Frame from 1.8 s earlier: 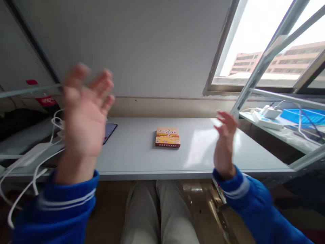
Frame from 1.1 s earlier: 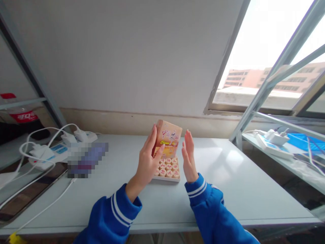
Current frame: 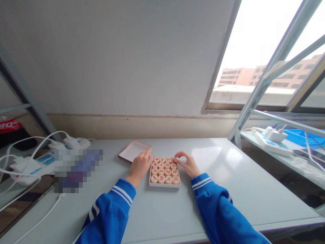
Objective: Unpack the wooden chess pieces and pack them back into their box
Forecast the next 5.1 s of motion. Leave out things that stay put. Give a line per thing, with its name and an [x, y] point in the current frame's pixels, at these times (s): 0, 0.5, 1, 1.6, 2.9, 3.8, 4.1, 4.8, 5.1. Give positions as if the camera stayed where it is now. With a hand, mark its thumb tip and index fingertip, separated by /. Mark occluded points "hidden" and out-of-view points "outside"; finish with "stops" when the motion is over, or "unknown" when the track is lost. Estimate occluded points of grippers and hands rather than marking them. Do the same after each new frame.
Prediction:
round wooden chess piece: [174, 160] [217, 154] stops
round wooden chess piece: [174, 166] [174, 166] [177, 162] hidden [220, 159] stops
round wooden chess piece: [175, 172] [175, 172] [175, 172] [174, 172] [222, 163] stops
round wooden chess piece: [176, 179] [176, 179] [176, 179] [176, 179] [188, 174] hidden hidden [224, 169] [224, 169]
round wooden chess piece: [168, 160] [168, 160] [168, 160] [168, 160] [168, 160] [168, 160] [168, 160] [167, 159] [176, 153]
left hand: [149, 155]/[153, 150] [150, 157]/[155, 157] stops
right hand: [175, 159]/[175, 157] [182, 154]/[180, 150] [178, 162]/[179, 161] [174, 175]/[174, 170] [186, 174]/[189, 172] [209, 159]/[199, 151] [211, 153]/[209, 147] [170, 162]/[164, 159] [176, 156]/[176, 154]

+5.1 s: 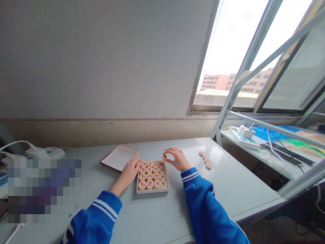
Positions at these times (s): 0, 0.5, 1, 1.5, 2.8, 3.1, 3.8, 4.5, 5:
round wooden chess piece: [165, 156] [197, 154] stops
round wooden chess piece: [158, 184] [158, 184] [158, 184] [158, 184] [158, 184] [158, 184] [156, 183] [201, 168] [201, 168]
round wooden chess piece: [150, 164] [150, 164] [150, 164] [150, 164] [150, 164] [150, 164] [150, 164] [150, 164] [156, 161]
right hand: [164, 158]/[164, 156] [175, 158]/[171, 153] [158, 171]/[156, 165] [195, 156]/[193, 151] unknown

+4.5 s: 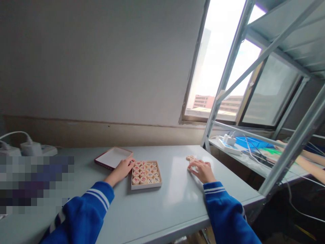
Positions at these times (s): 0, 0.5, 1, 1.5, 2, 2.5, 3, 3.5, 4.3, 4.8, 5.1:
round wooden chess piece: [143, 164] [149, 161] [155, 159] hidden hidden hidden hidden hidden hidden hidden hidden
right hand: [189, 167]/[188, 168] [149, 166]/[144, 161] [155, 160]/[156, 156] [160, 162]/[157, 157] [146, 170]/[145, 165] [187, 163]/[185, 155] [187, 163]/[184, 159] [145, 176]/[141, 173] [169, 171]/[164, 166] [146, 179]/[147, 175] [181, 169]/[181, 168]

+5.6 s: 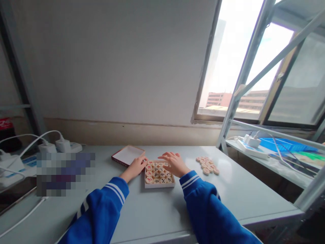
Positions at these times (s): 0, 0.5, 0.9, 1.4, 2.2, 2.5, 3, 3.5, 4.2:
round wooden chess piece: hidden [151, 161] [181, 159] [194, 160] [194, 160] [194, 160] [194, 160] [194, 160] hidden
round wooden chess piece: hidden hidden hidden hidden [149, 169] [165, 161] hidden hidden hidden
right hand: [165, 167]/[159, 160] [151, 166]/[150, 162] [181, 158]/[182, 158] [155, 176]/[149, 170] [150, 171]/[147, 167] [165, 165]/[164, 161] [175, 168]/[170, 161] [151, 176]/[146, 171] [165, 177]/[161, 171]

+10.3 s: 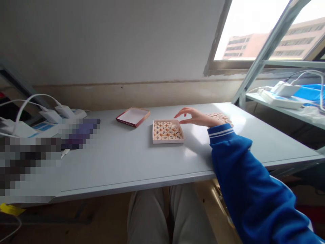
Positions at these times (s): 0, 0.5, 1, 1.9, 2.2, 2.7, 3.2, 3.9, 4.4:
round wooden chess piece: [178, 133] [178, 133] [178, 133] [178, 133] [178, 133] [176, 131] [206, 127] hidden hidden
right hand: [179, 122]/[175, 118] [177, 128]/[173, 128] [178, 127]/[172, 127] [203, 122]/[200, 121] [181, 126]/[177, 125] [176, 133]/[175, 132] [206, 128]/[204, 126] [175, 138]/[172, 137] [177, 131]/[176, 129]

